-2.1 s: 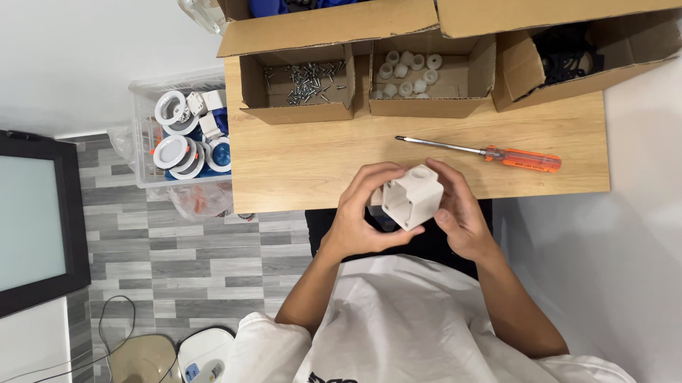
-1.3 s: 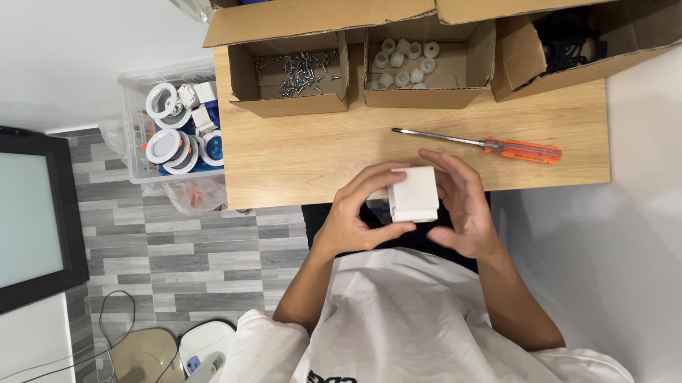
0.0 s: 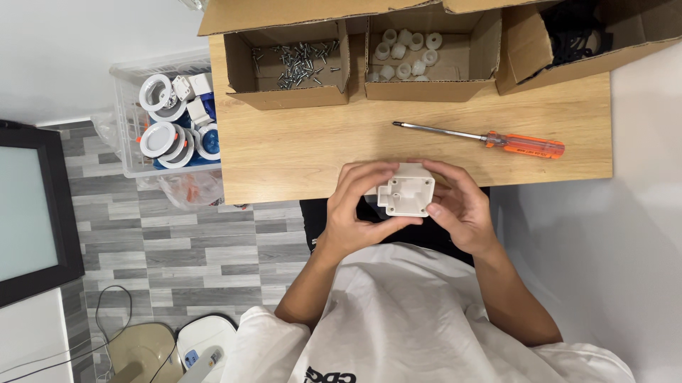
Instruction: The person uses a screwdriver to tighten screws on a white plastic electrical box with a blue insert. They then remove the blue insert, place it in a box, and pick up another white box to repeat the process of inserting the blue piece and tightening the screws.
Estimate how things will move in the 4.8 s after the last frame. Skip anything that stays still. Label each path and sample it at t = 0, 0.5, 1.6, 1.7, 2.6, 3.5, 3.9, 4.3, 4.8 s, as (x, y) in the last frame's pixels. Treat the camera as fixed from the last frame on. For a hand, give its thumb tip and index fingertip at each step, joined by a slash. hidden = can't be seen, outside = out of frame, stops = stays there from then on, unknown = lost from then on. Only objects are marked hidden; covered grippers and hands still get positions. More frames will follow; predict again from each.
white hollow plastic housing: (408, 191) (415, 183) (408, 178) (409, 179) (407, 200) (405, 204) (400, 202) (397, 202) (404, 205)
left hand: (422, 216)/(393, 169) (430, 203)/(407, 172) (421, 195)/(408, 177) (422, 195)/(408, 178) (422, 224)/(395, 186) (416, 225)/(394, 196) (410, 221)/(391, 196) (406, 219)/(387, 195) (415, 229)/(395, 196)
right hand: (430, 205)/(428, 161) (424, 193)/(419, 154) (403, 188)/(403, 164) (404, 189)/(404, 165) (405, 208)/(403, 173) (394, 220)/(404, 176) (391, 218)/(396, 175) (388, 218)/(395, 175) (398, 218)/(402, 176)

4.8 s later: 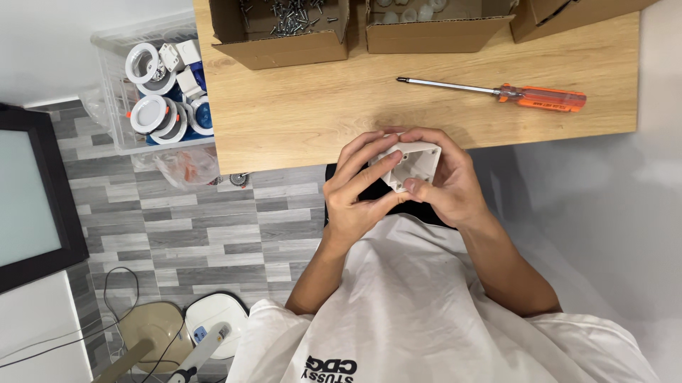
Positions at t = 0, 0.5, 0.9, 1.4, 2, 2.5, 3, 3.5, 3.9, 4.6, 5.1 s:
left hand: (421, 189)/(399, 153) (415, 177)/(405, 155) (410, 171)/(403, 151) (419, 180)/(392, 143) (420, 187)/(399, 153) (419, 185)/(405, 161) (417, 183)/(401, 159) (421, 187)/(390, 160) (417, 204)/(384, 167) (421, 204)/(391, 147) (419, 205)/(376, 149)
right hand: (402, 181)/(406, 135) (393, 184)/(401, 135) (398, 182)/(405, 136) (405, 180)/(406, 128) (427, 162)/(403, 128) (426, 160)/(402, 136) (429, 157)/(399, 133) (421, 161)/(395, 130) (432, 151)/(398, 135) (437, 166)/(396, 138) (437, 165)/(401, 129)

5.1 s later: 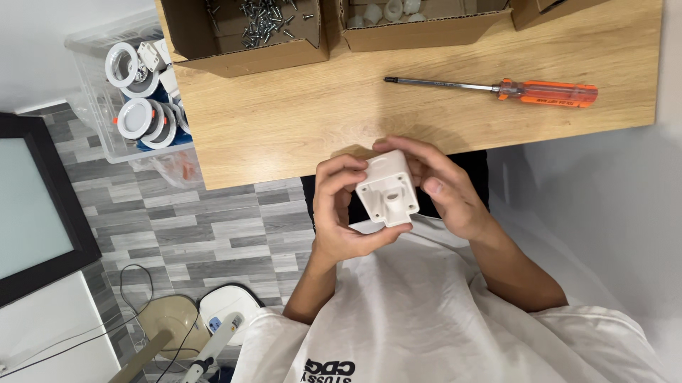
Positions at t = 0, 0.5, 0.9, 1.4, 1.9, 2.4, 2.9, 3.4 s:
white hollow plastic housing: (388, 188) (385, 185) (397, 200) (390, 190) (387, 188) (402, 180) (404, 182) (406, 190)
left hand: (411, 225)/(361, 168) (409, 224)/(350, 177) (368, 243)/(387, 158) (384, 216)/(375, 177) (382, 215)/(372, 151) (404, 232)/(367, 156) (399, 216)/(375, 164) (391, 216)/(375, 153)
right hand: (429, 180)/(390, 137) (412, 189)/(392, 150) (406, 222)/(412, 172) (421, 206)/(398, 145) (404, 214)/(399, 176) (426, 199)/(427, 136) (436, 215)/(419, 133) (412, 212)/(417, 167)

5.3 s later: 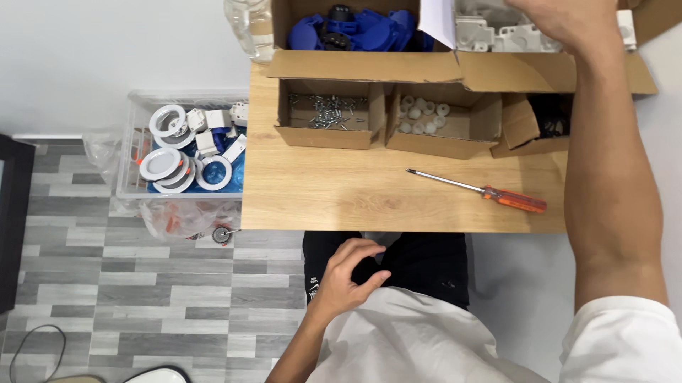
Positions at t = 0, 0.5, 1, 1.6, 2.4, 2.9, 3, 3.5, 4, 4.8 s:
white electrical box with blue insert: (218, 126) (218, 126) (218, 126) (218, 126) (215, 134) (230, 170) (275, 186) (397, 232) (395, 233) (398, 224)
left hand: (388, 271)/(383, 251) (352, 248)/(348, 233) (240, 162)/(237, 159) (231, 136)/(207, 129) (210, 147)/(189, 155) (199, 185)/(229, 154) (237, 192)/(270, 166) (374, 232)/(375, 201) (411, 239)/(416, 226) (411, 237)/(411, 213)

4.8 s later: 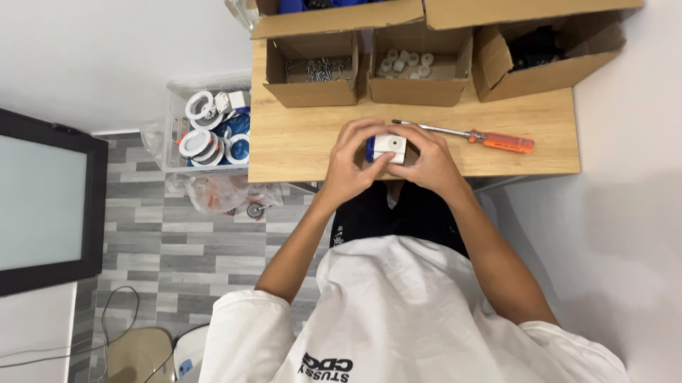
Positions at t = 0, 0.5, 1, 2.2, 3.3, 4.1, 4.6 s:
white electrical box with blue insert: (387, 149) (379, 142) (380, 111) (387, 123) (391, 116) stops
white round plastic cap: (394, 143) (391, 148) (393, 153) (401, 163) (389, 84) (403, 62) (411, 64)
left hand: (393, 154)/(390, 128) (392, 152)/(386, 126) (396, 141)/(386, 144) (390, 145)/(405, 145) (397, 65)/(398, 58) (407, 53)/(410, 47) (399, 74)/(405, 74)
right hand: (385, 164)/(387, 131) (379, 162)/(383, 130) (377, 149)/(383, 122) (375, 155)/(388, 130) (379, 159)/(386, 125) stops

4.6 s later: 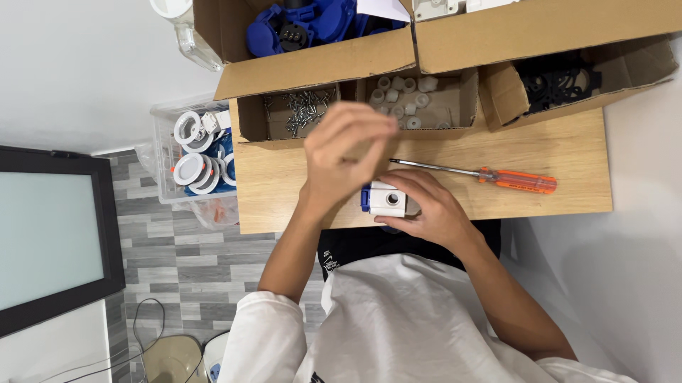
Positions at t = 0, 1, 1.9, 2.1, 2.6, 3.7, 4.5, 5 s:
white electrical box with blue insert: (384, 199) (363, 178) (374, 182) stops
white round plastic cap: (406, 101) (426, 105) stops
orange-handled screwdriver: (480, 174) (480, 179) (501, 205) (498, 205) stops
left hand: (390, 131)/(396, 135) (363, 204)/(380, 167) (400, 198)/(380, 165) stops
right hand: (379, 215)/(382, 178) (500, 193)/(518, 177) (546, 208)/(553, 199) (540, 209)/(550, 199) (537, 202)/(530, 205) (521, 216)/(531, 206) (517, 219)/(529, 193) (519, 220)/(532, 204)

